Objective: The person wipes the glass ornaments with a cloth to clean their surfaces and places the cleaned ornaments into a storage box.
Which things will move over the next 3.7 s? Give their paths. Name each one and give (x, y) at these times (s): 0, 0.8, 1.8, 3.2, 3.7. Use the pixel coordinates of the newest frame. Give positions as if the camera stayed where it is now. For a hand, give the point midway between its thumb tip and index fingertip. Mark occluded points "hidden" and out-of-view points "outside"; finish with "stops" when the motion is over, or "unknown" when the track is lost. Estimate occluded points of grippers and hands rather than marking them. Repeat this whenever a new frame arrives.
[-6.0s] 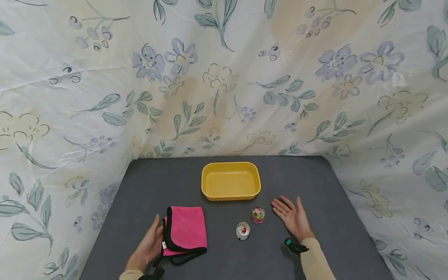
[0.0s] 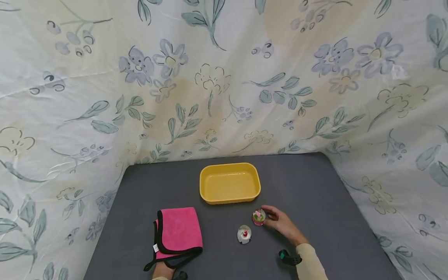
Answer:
pink cloth with black trim: (178, 233) (179, 232) (178, 233) (178, 232) (186, 227)
glass snow globe with pink base: (258, 217) (258, 215) (265, 208) (266, 199) (259, 199)
right hand: (263, 214) (258, 216) (266, 207) (271, 199) (265, 199)

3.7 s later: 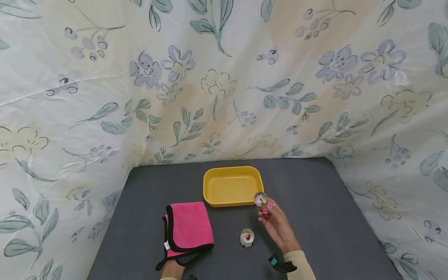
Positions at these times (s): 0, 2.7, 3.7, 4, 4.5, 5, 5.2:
pink cloth with black trim: (189, 229) (216, 235) (215, 238) (216, 238) (214, 237) stops
glass snow globe with pink base: (262, 202) (221, 224) (221, 229) (222, 228) (220, 226) stops
left hand: outside (208, 224) (213, 222) (213, 223) stops
right hand: (268, 202) (223, 224) (220, 230) (221, 228) stops

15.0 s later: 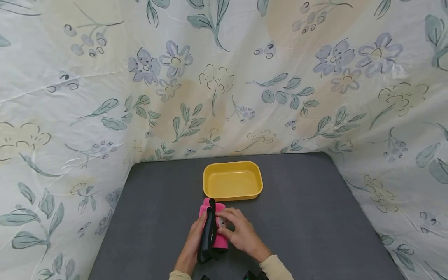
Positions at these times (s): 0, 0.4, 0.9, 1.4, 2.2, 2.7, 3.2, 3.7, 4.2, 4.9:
glass snow globe with pink base: (221, 222) (219, 224) (222, 218) (221, 218) (221, 215) (223, 211) (223, 217) stops
right hand: (217, 224) (215, 226) (219, 220) (220, 218) (221, 214) (224, 210) (224, 215) (223, 217) stops

